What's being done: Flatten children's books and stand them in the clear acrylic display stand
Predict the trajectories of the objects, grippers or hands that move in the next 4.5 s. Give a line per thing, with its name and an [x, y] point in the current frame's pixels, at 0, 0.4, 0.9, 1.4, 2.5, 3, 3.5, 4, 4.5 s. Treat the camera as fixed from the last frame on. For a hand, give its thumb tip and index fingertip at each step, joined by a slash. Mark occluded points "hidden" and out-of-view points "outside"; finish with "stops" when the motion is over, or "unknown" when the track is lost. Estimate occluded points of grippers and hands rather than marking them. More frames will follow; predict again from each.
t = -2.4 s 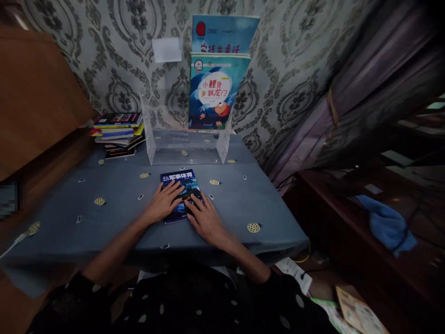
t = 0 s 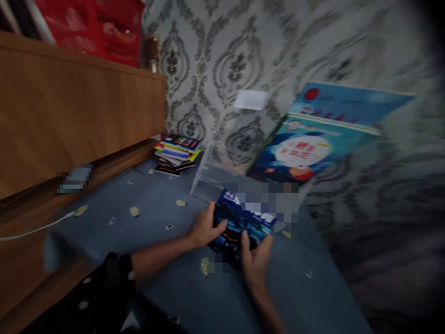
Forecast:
dark blue book with white title: [240, 230] [237, 227] [238, 224] [236, 221] [289, 173] [291, 171] [280, 179] [281, 178] [282, 183]
left hand: [227, 221]/[223, 205] [225, 219]/[220, 208] [224, 219]/[220, 207] [223, 218]/[218, 207] [261, 168]/[260, 164] [262, 169]/[265, 163] [264, 176]/[258, 172] [262, 177]/[254, 174] [264, 180]/[254, 174]
right hand: [245, 230]/[252, 230] [249, 238]/[256, 228] [252, 238]/[254, 229] [254, 233]/[254, 227] [313, 184]/[310, 173] [314, 184]/[311, 174] [312, 188]/[311, 181] [314, 188]/[306, 179] [315, 192]/[306, 185]

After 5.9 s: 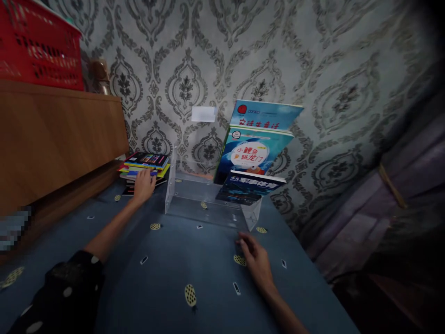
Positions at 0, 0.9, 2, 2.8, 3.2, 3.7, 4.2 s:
black book with pink trim: [147, 160] [147, 160] [144, 166] [134, 216] [133, 218] [133, 238] [156, 260]
left hand: [154, 176]/[154, 171] [157, 171]/[155, 165] [147, 172]/[150, 168] [124, 233]/[132, 223] [137, 204]/[138, 200] [139, 220]/[140, 211] [160, 236]/[162, 225]
right hand: [242, 238]/[238, 233] [238, 238]/[234, 237] [236, 238]/[231, 237] [235, 240]/[231, 238] [235, 241]/[230, 238] [234, 243]/[228, 240] [230, 246]/[223, 242]

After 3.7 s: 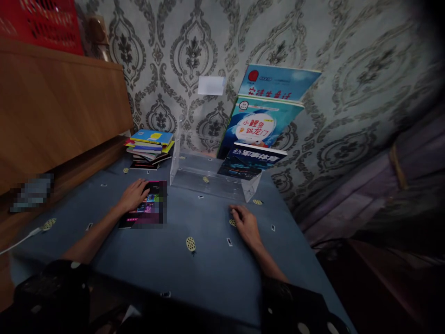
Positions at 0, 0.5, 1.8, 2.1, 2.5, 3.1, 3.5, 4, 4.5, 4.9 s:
black book with pink trim: [144, 203] [163, 219] [200, 231] stops
left hand: [148, 189]/[148, 182] [167, 202]/[168, 194] [203, 211]/[208, 205] [205, 212]/[210, 206] [193, 207]/[194, 206] [194, 208]/[199, 204] [195, 209]/[201, 204] [201, 211]/[203, 205] [202, 213]/[206, 205] [208, 217]/[214, 207]
right hand: [233, 210]/[227, 208] [229, 212]/[222, 209] [219, 215]/[213, 213] [218, 215]/[212, 213] [195, 215]/[191, 204] [197, 216]/[195, 203] [201, 216]/[199, 205] [214, 212]/[208, 208] [220, 204]/[215, 204] [224, 200]/[219, 202]

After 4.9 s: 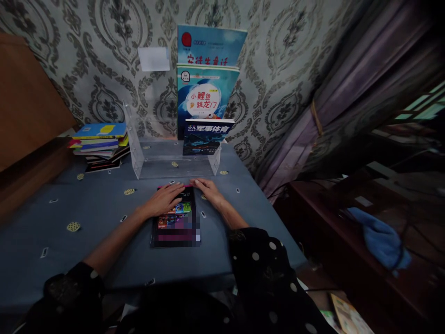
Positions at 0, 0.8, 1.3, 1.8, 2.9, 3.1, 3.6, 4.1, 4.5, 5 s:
black book with pink trim: [175, 213] [176, 215] [176, 214] [176, 215] [176, 214] [175, 215] [176, 215] [176, 213] [177, 200] [179, 199]
left hand: [181, 199]/[186, 189] [188, 202]/[193, 192] [189, 202]/[195, 193] [189, 205]/[196, 197] [173, 204]/[178, 195] [171, 202]/[174, 193] [171, 202]/[173, 193] [174, 202]/[176, 192] [174, 191]/[176, 182] [173, 189]/[172, 181]
right hand: [192, 180]/[189, 182] [193, 178]/[190, 183] [192, 179]/[189, 183] [192, 180]/[188, 184] [192, 188]/[186, 187] [191, 191]/[185, 189] [193, 192]/[187, 189] [188, 196]/[184, 192] [185, 188]/[181, 184] [184, 189]/[181, 182]

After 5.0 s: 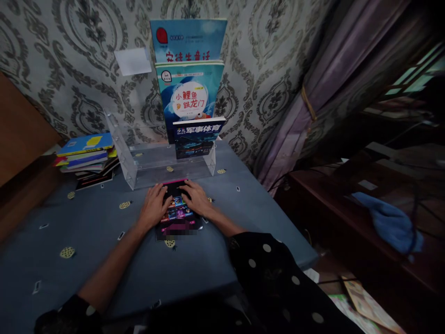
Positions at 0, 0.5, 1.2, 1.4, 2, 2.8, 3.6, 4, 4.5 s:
left hand: [170, 197]/[168, 188] [171, 198]/[169, 187] [186, 193]/[190, 182] [186, 193]/[191, 183] [187, 193]/[192, 186] [186, 202]/[195, 198] [185, 201]/[196, 198] [186, 201]/[196, 198] [169, 199]/[174, 190]
right hand: [182, 194]/[178, 188] [186, 186]/[181, 181] [190, 176]/[186, 173] [190, 176]/[186, 173] [189, 176]/[185, 174] [188, 177]/[184, 175] [187, 180]/[182, 180] [184, 185]/[181, 187] [186, 189]/[179, 184]

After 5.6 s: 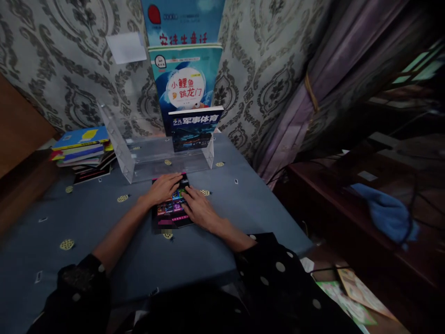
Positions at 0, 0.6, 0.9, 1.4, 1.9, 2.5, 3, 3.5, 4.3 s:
left hand: [179, 184]/[183, 178] [184, 187]/[191, 182] [184, 194]/[193, 188] [166, 192]/[171, 185] [156, 199]/[161, 190] [184, 201]/[188, 191] [172, 211]/[178, 199] [157, 217]/[164, 203] [184, 202]/[188, 191]
right hand: [182, 205]/[179, 194] [185, 204]/[187, 190] [185, 204]/[190, 185] [185, 203]/[188, 186] [185, 204]/[184, 189] [187, 204]/[188, 178] [186, 204]/[185, 183] [189, 217]/[187, 195] [189, 224]/[186, 197]

